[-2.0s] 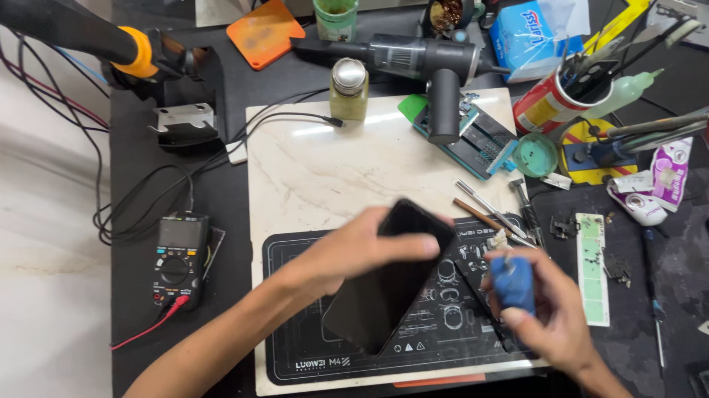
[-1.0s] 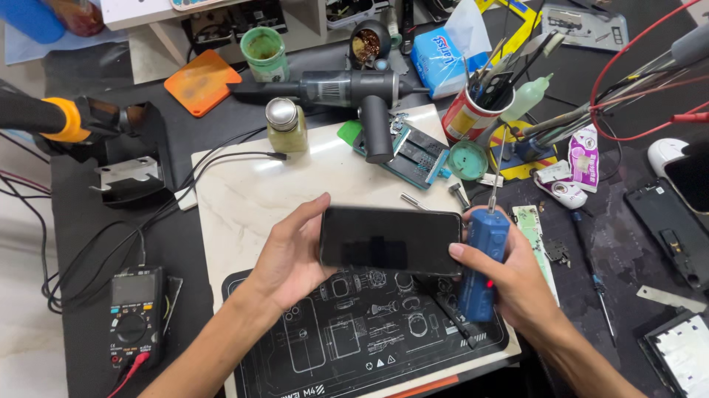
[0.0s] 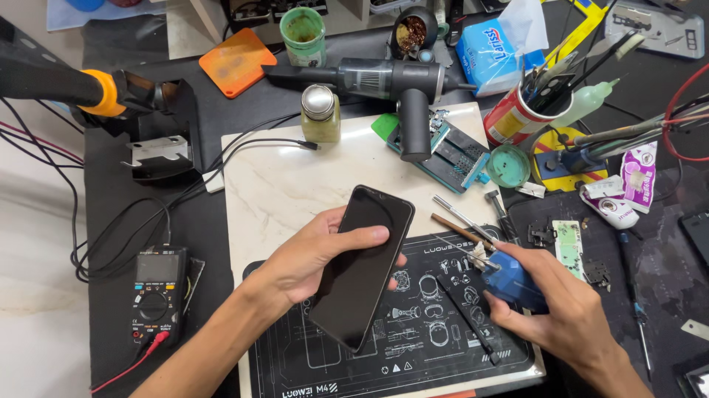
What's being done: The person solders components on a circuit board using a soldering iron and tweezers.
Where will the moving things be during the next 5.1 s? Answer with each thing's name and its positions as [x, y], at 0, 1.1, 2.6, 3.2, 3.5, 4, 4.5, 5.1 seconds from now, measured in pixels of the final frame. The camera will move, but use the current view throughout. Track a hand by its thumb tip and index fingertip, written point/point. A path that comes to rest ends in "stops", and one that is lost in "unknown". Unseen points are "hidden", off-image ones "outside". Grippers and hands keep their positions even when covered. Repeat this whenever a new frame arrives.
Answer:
black smartphone: [361, 268] [369, 276] [364, 270] [362, 267] [361, 264] [355, 258] [352, 253] [350, 244]
blue electric rotary tool: [514, 282] [512, 288] [492, 305] [491, 304] [483, 311] [473, 323] [468, 328] [466, 333]
left hand: [383, 231]/[391, 224] [397, 249]/[402, 243] [388, 233]/[396, 229] [387, 230]/[396, 225] [382, 226]/[391, 224] [375, 219]/[383, 221] [371, 214]/[380, 217] [364, 203]/[372, 206]
right hand: [492, 298]/[504, 246] [492, 304]/[505, 252] [477, 323]/[482, 271] [474, 319]/[481, 268] [469, 329]/[473, 278] [459, 343]/[460, 288] [457, 348]/[455, 294] [454, 361]/[452, 299]

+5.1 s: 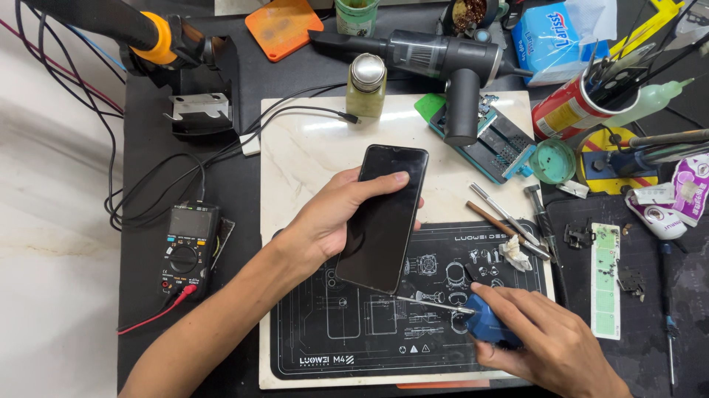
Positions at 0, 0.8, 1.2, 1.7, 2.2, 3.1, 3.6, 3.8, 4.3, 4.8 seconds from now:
black smartphone: [382, 219] [359, 195] [359, 194] [362, 195] [362, 193] [358, 189] [359, 189] [358, 190] [351, 186] [347, 183]
blue electric rotary tool: [491, 321] [498, 305] [495, 306] [488, 311] [477, 318] [470, 320] [467, 322] [455, 328] [496, 308] [490, 307]
left hand: [403, 178]/[408, 183] [360, 163]/[358, 155] [360, 167]/[355, 153] [362, 166]/[358, 157] [361, 164]/[360, 155] [356, 161]/[353, 150] [356, 162]/[351, 151] [356, 163]/[353, 152] [353, 159]/[344, 144] [352, 158]/[341, 141]
right hand: [474, 347]/[479, 286] [473, 315]/[492, 267] [470, 317]/[486, 267] [464, 320]/[480, 272] [453, 332]/[470, 281] [447, 334]/[462, 282] [443, 337]/[458, 283] [437, 346]/[447, 291] [471, 317]/[490, 269] [465, 319]/[485, 271]

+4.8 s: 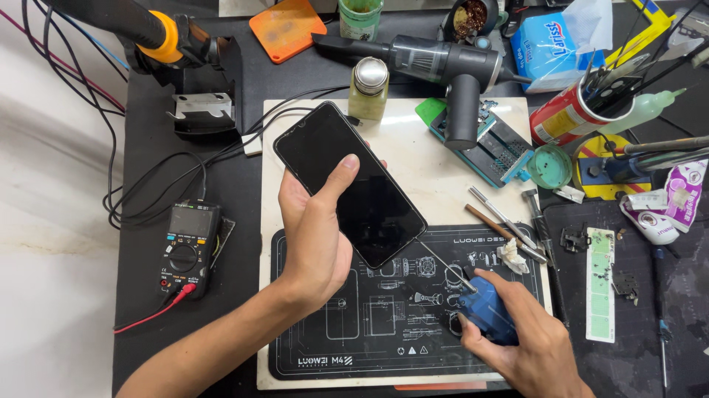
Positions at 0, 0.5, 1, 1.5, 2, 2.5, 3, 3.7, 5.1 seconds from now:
black smartphone: [350, 185] [349, 184] [374, 194] [389, 289] [370, 307] [361, 304] [360, 275] [365, 198] [363, 214]
blue electric rotary tool: [489, 311] [485, 313] [482, 328] [563, 310] [553, 314] [552, 312] [550, 287] [509, 277] [517, 294]
left hand: [356, 160]/[344, 143] [354, 161]/[344, 144] [386, 172]/[380, 149] [438, 292]/[459, 288] [426, 309]/[439, 279] [417, 310]/[434, 286] [415, 279]/[429, 268] [406, 188]/[385, 167] [465, 157]/[446, 146]
right hand: [463, 322]/[484, 275] [461, 323]/[479, 275] [464, 350]/[467, 292] [541, 327]/[547, 267] [534, 340]/[536, 275] [534, 339]/[537, 275] [529, 308]/[540, 250] [480, 285]/[515, 240] [352, 308]/[344, 269]

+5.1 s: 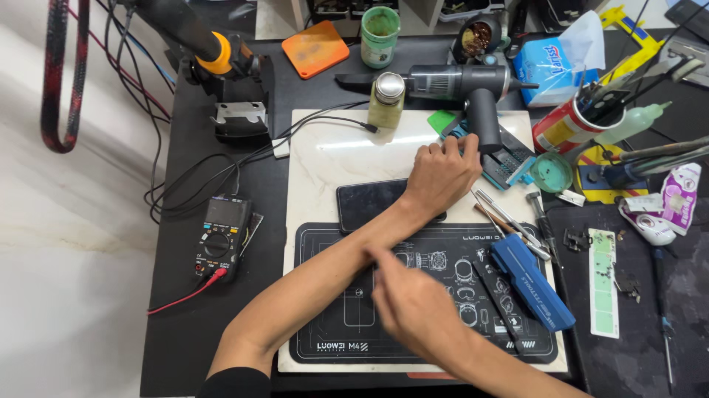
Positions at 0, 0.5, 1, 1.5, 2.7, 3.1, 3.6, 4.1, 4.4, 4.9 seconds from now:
black handheld vacuum: [463, 82] [463, 82] [463, 82] [463, 82] [463, 82] [463, 82] [442, 74] [390, 56] [392, 65] [392, 65]
yellowish bottle with metal cap: [387, 102] [387, 102] [387, 102] [387, 102] [387, 102] [387, 102] [380, 90] [336, 85] [339, 110] [333, 128]
teal and gray circuit board holder: [501, 155] [501, 155] [501, 155] [501, 155] [501, 155] [501, 155] [501, 155] [501, 155] [501, 155] [485, 135]
left hand: [476, 156]/[459, 146] [474, 154]/[456, 146] [465, 155]/[449, 151] [459, 154]/[448, 150] [455, 146]/[445, 138] [455, 117]/[452, 107] [410, 100]/[371, 34] [346, 96]/[318, 24] [351, 118]/[330, 55] [348, 137]/[324, 71]
right hand: [377, 283]/[371, 247] [361, 296]/[359, 255] [367, 298]/[359, 257] [372, 284]/[371, 247] [364, 309]/[358, 289] [499, 151]/[516, 146] [446, 105]/[471, 77] [404, 87]/[421, 63] [423, 83]/[440, 70] [474, 166]/[503, 104]

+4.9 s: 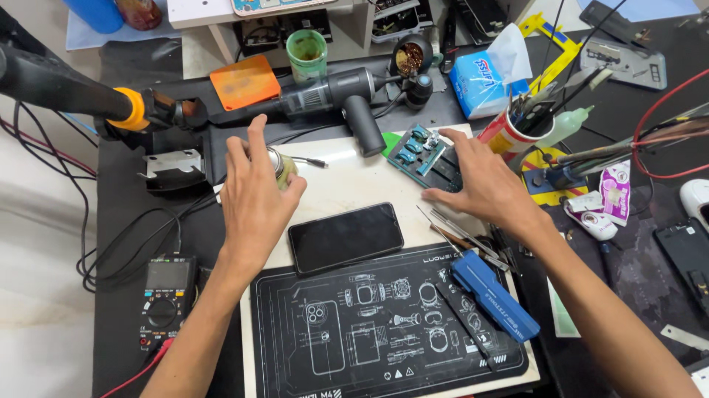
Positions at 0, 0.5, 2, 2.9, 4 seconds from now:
black smartphone: [346, 238] [346, 238] [360, 212] [354, 201] [354, 201]
blue electric rotary tool: [494, 295] [494, 295] [494, 295] [494, 295] [490, 277]
teal and gray circuit board holder: [434, 161] [440, 144] [371, 309] [364, 302] [364, 302]
left hand: [294, 179]/[259, 116] [289, 192]/[242, 148] [340, 249]/[339, 230] [316, 258]/[331, 245] [323, 263]/[332, 250]
right hand: [427, 195]/[448, 131] [435, 184]/[464, 120] [392, 350]/[377, 298] [515, 232]/[510, 216] [470, 284]/[490, 245]

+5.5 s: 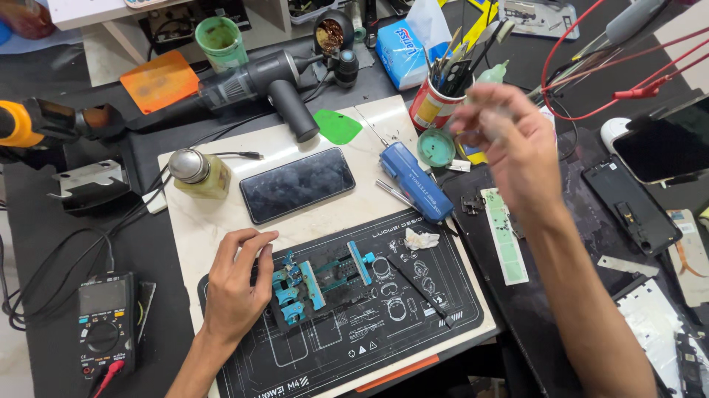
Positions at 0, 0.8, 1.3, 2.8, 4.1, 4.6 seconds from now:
teal and gray circuit board holder: [320, 283] [320, 283] [320, 283] [333, 277] [393, 274] [393, 274]
silver metal craft knife: [397, 195] [397, 195] hidden [512, 122] hidden hidden
thin black pry tool: [419, 291] [419, 291] [419, 291] [419, 291] [431, 219] hidden
left hand: [269, 250]/[272, 234] [269, 252]/[272, 234] [270, 253]/[273, 235] [342, 298]/[353, 273] [433, 220]/[446, 202] [417, 180]/[419, 118]
right hand: [483, 112]/[472, 96] [435, 158]/[431, 146] [404, 210]/[403, 194] [570, 97]/[583, 94] [450, 234]/[451, 214] [508, 57]/[590, 12]

